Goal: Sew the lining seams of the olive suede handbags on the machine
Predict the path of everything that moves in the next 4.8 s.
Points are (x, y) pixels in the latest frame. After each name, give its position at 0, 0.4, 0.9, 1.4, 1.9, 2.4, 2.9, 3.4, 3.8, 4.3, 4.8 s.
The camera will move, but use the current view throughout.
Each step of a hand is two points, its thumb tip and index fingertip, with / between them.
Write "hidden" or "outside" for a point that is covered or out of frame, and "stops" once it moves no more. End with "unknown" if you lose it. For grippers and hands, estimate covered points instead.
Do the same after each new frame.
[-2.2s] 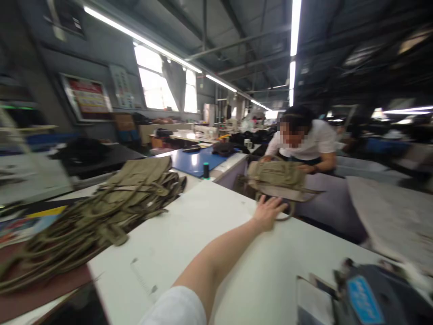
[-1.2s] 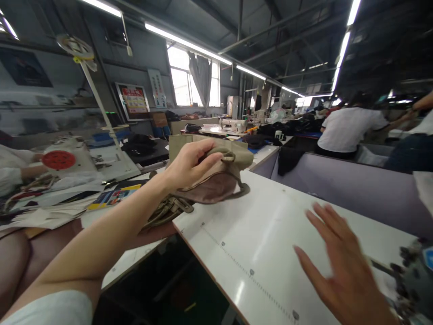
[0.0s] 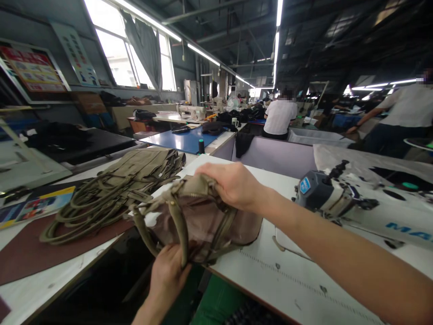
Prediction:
olive suede handbag with beige lining: (200, 219) (189, 190) (219, 220) (218, 224) (220, 227) (220, 225) (219, 228) (221, 227) (221, 230) (215, 231) (216, 230)
left hand: (185, 260)/(192, 254) (192, 135)/(188, 134) (236, 208)/(247, 198) (243, 214)/(242, 217) (239, 226)/(256, 225) (237, 225)/(246, 230) (254, 218)/(258, 210) (259, 218)/(255, 207) (261, 220)/(252, 211) stops

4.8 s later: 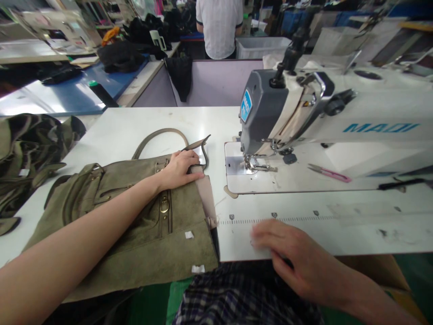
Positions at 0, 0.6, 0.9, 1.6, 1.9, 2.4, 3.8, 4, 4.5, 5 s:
olive suede handbag with beige lining: (135, 226) (136, 237) (134, 239) (189, 200) (192, 194) (191, 194) (175, 227) (180, 214) (181, 217) (184, 217)
left hand: (204, 175)/(200, 169) (209, 183)/(205, 176) (210, 187)/(208, 179) (242, 164)/(238, 163) (240, 159)/(241, 156) (238, 158)/(239, 157) unknown
right hand: (282, 262)/(256, 257) (222, 261)/(203, 233) (217, 240)/(200, 229) (258, 207)/(242, 199) (256, 201)/(241, 192) (255, 201)/(240, 191) (253, 232)/(240, 230) (248, 238)/(234, 228) (262, 239)/(242, 232) (259, 237)/(241, 234)

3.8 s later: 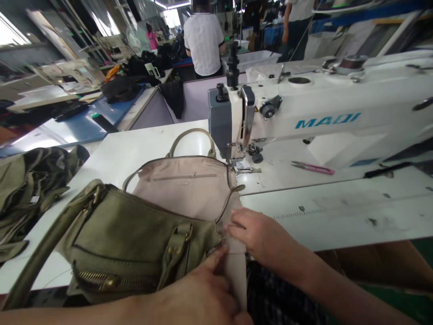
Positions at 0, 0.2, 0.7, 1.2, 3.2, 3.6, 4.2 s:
olive suede handbag with beige lining: (159, 235) (161, 221) (163, 224) (166, 224) (176, 180) (169, 217) (172, 225)
right hand: (237, 234)/(224, 232) (231, 239)/(219, 232) (240, 238)/(224, 234) (239, 237)/(223, 236) (239, 202)/(227, 204) (238, 212)/(224, 211) (239, 227)/(223, 224)

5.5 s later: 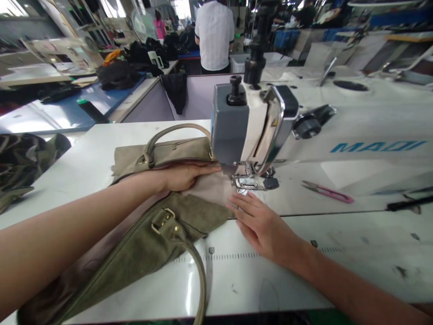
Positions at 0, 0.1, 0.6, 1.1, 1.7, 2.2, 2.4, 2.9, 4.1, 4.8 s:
olive suede handbag with beige lining: (152, 212) (151, 213) (157, 245) (154, 242) (161, 237) (168, 211) (169, 204) (172, 182) outside (81, 271)
left hand: (197, 177)/(220, 170) (205, 186)/(215, 183) (192, 324)/(215, 256) outside/(227, 263) outside/(230, 265) (193, 261)/(237, 238) (202, 241)/(234, 225) (216, 207)/(232, 201) (64, 253)/(83, 239) (164, 208)/(154, 202)
right hand: (242, 222)/(225, 210) (241, 222)/(225, 208) (235, 281)/(229, 281) (238, 301)/(220, 306) (252, 296)/(233, 297) (248, 246)/(231, 244) (250, 242)/(230, 231) (244, 218)/(228, 204) (168, 185)/(155, 185) (182, 323)/(166, 257)

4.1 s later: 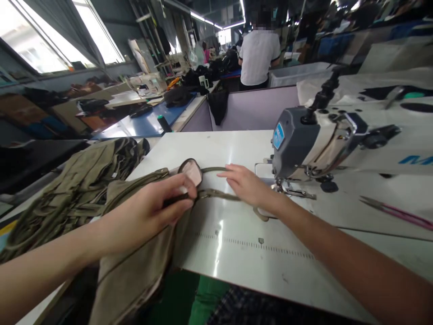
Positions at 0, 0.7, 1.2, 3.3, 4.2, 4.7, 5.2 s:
olive suede handbag with beige lining: (139, 239) (171, 226) (169, 220) (221, 228) (220, 223) (222, 210) (213, 231)
left hand: (193, 201)/(193, 198) (221, 196)/(213, 190) (209, 155)/(206, 152) (272, 183)/(272, 178) (270, 175)/(271, 172) (259, 204)/(273, 207) unknown
right hand: (229, 177)/(218, 177) (237, 286)/(226, 232) (214, 263)/(206, 238) (291, 275)/(264, 252) (284, 254)/(263, 237) (279, 255)/(259, 235) (281, 304)/(255, 277)

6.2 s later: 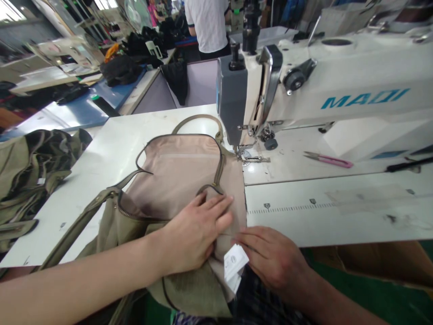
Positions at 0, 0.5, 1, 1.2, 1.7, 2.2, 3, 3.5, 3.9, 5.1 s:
olive suede handbag with beige lining: (173, 221) (178, 203) (176, 185) (177, 173) (176, 153) (174, 166) (164, 191) (170, 203) (169, 203) (177, 193)
left hand: (212, 234)/(233, 214) (210, 214)/(240, 208) (235, 223)/(236, 203) (221, 229)/(232, 192) (218, 193)/(231, 168) unknown
right hand: (245, 255)/(230, 247) (259, 233)/(241, 229) (249, 211)/(236, 207) (246, 197)/(235, 194) (245, 174)/(235, 172) (249, 175)/(235, 166) (212, 240)/(208, 227) (239, 242)/(235, 252) (237, 242)/(236, 253) (248, 207)/(248, 217)

